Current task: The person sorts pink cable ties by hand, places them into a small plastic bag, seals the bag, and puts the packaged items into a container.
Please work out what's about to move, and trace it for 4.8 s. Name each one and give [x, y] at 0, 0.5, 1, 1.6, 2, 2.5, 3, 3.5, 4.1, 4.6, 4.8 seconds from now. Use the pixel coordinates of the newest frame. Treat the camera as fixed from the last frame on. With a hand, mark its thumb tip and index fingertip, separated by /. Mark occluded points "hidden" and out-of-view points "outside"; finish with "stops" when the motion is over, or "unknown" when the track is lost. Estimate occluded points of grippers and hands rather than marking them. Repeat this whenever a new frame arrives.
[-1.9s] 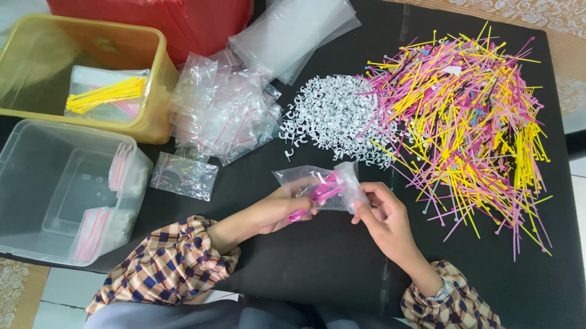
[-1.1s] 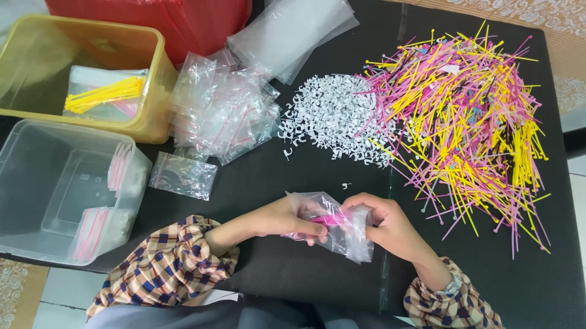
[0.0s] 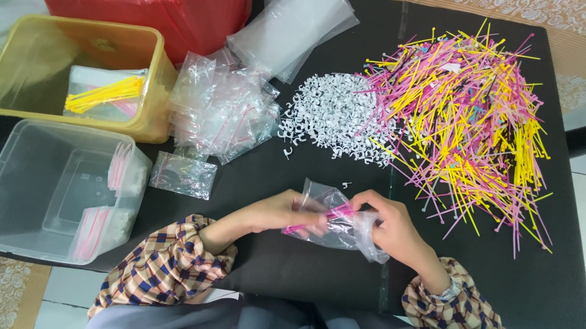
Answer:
clear plastic bag of pink cable ties: [337, 221] [336, 212] [337, 211] [335, 208] [334, 208] [324, 201] [333, 189] [334, 173] [339, 179] [345, 161] [346, 167]
left hand: [321, 218]/[327, 218] [318, 211]/[324, 199] [317, 218]/[323, 202] [317, 215]/[324, 203] [317, 214]/[323, 204] [304, 203]/[307, 198] [293, 191]/[297, 187] [292, 177]/[298, 170] [304, 193]/[310, 183] [296, 177]/[303, 173] [295, 176]/[302, 172]
right hand: [367, 220]/[352, 212] [366, 212]/[371, 219] [373, 217]/[363, 207] [360, 206]/[369, 217] [356, 210]/[360, 207] [362, 225]/[353, 219] [413, 197]/[402, 203] [343, 205]/[338, 188] [350, 195]/[379, 200] [428, 165]/[427, 159] [431, 161]/[429, 159]

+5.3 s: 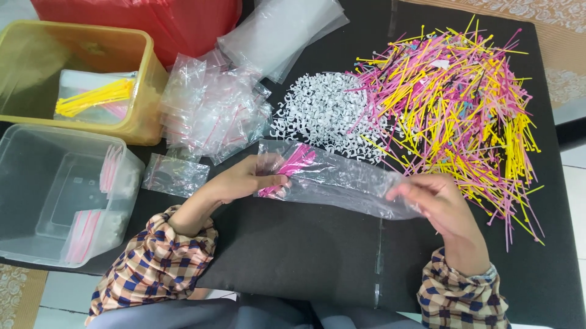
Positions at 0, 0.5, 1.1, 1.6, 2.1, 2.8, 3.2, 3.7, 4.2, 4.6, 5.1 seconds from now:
clear plastic bag of pink cable ties: [337, 181] [339, 177] [320, 221] [328, 217] [321, 219] [323, 214] stops
left hand: [286, 179]/[291, 176] [290, 192]/[296, 185] [275, 241]/[278, 227] [295, 241]/[282, 199] [303, 251]/[298, 209] [292, 235]/[288, 198] [286, 236]/[272, 192] [289, 243]/[267, 191] [297, 230]/[293, 195] [293, 233]/[290, 195] [323, 217]/[314, 182]
right hand: [403, 187]/[389, 193] [419, 162]/[429, 136] [346, 212]/[348, 196] [306, 242]/[308, 199] [352, 214]/[356, 179] [272, 251]/[280, 199] [321, 217]/[321, 183] [356, 211]/[364, 177] [280, 251]/[290, 196] [351, 212]/[356, 176] [353, 220]/[364, 179]

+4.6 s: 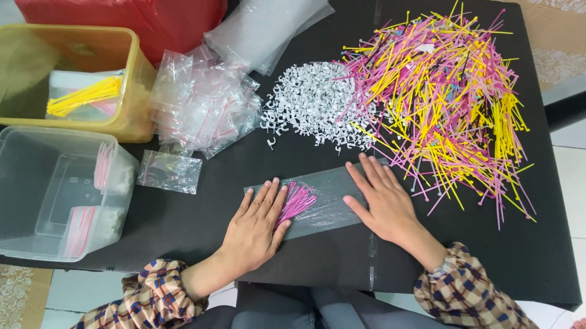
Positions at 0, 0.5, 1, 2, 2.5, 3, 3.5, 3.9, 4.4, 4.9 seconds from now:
clear plastic bag of pink cable ties: [320, 201] [321, 202] [329, 196] [320, 155] [321, 155] [322, 157] [329, 155] [331, 155] [334, 157] [327, 152]
left hand: [289, 222]/[285, 186] [319, 205]/[308, 171] [323, 179]/[319, 174] [316, 163]/[317, 158] [316, 163]/[316, 158] [313, 158]/[316, 156] [312, 154]/[312, 160] [319, 163]/[317, 161] [315, 161]/[314, 164] [308, 159]/[309, 157]
right hand: [346, 199]/[349, 164] [348, 208]/[357, 166] [377, 194]/[398, 165] [333, 174]/[319, 172] [332, 174]/[319, 171] [334, 172]/[318, 169] [343, 166]/[328, 162] [327, 184]/[321, 177] stops

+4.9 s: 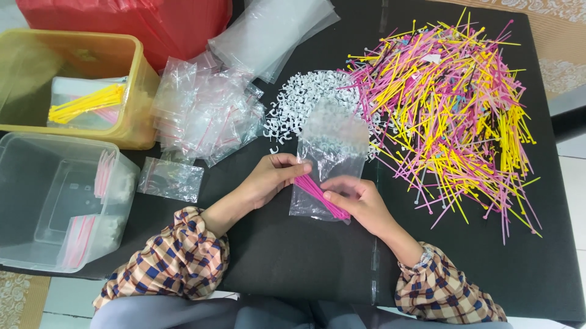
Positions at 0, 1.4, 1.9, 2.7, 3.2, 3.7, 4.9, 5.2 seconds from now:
clear plastic bag of pink cable ties: [328, 163] [333, 200] [327, 224] [323, 223] [321, 223] [322, 219] [323, 219] [324, 213]
left hand: [308, 169]/[309, 167] [321, 176]/[326, 168] [314, 170]/[321, 164] [303, 154]/[317, 154] [316, 171]/[317, 173] [317, 177]/[318, 171] [308, 176]/[313, 165] [309, 171]/[310, 154]
right hand: [328, 196]/[322, 189] [350, 183]/[337, 171] [353, 177]/[345, 166] [364, 176]/[354, 186] [356, 184]/[357, 151] [352, 179]/[354, 169] [368, 173]/[352, 179] [350, 180]/[357, 163]

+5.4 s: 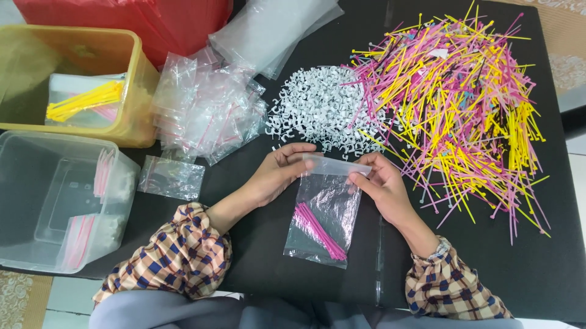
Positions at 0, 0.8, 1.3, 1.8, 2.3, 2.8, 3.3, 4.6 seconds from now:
left hand: [313, 167]/[316, 148] [309, 164]/[315, 163] [315, 179]/[321, 157] [302, 169]/[313, 166] [311, 173]/[315, 162] [312, 173]/[316, 164] [314, 183]/[321, 172] [308, 176]/[318, 168]
right hand: [349, 176]/[356, 169] [349, 176]/[352, 172] [354, 177]/[358, 173] [364, 174]/[346, 181] [350, 183]/[354, 173] [346, 185]/[342, 159] [354, 177]/[341, 160] [361, 186]/[330, 185]

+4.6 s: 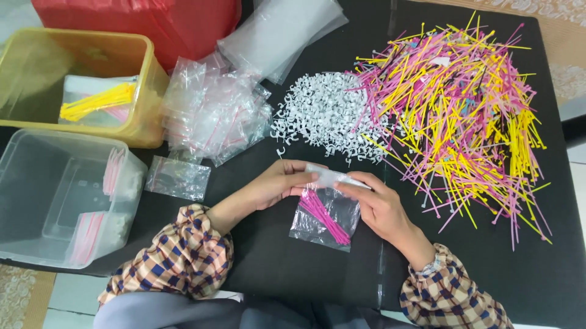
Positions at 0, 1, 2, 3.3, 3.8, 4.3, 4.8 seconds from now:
clear plastic bag of pink cable ties: [329, 207] [332, 202] [330, 194] [339, 176] [329, 194] [327, 186] [312, 196]
left hand: [314, 177]/[324, 169] [316, 180]/[326, 172] [313, 176]/[323, 155] [325, 201]/[329, 185] [311, 170]/[320, 171] [321, 180]/[323, 170] [300, 187]/[300, 175]
right hand: [366, 187]/[336, 185] [353, 187]/[342, 176] [349, 186]/[342, 173] [340, 214]/[334, 181] [358, 183]/[355, 174] [349, 189]/[347, 171] [344, 191]/[341, 178]

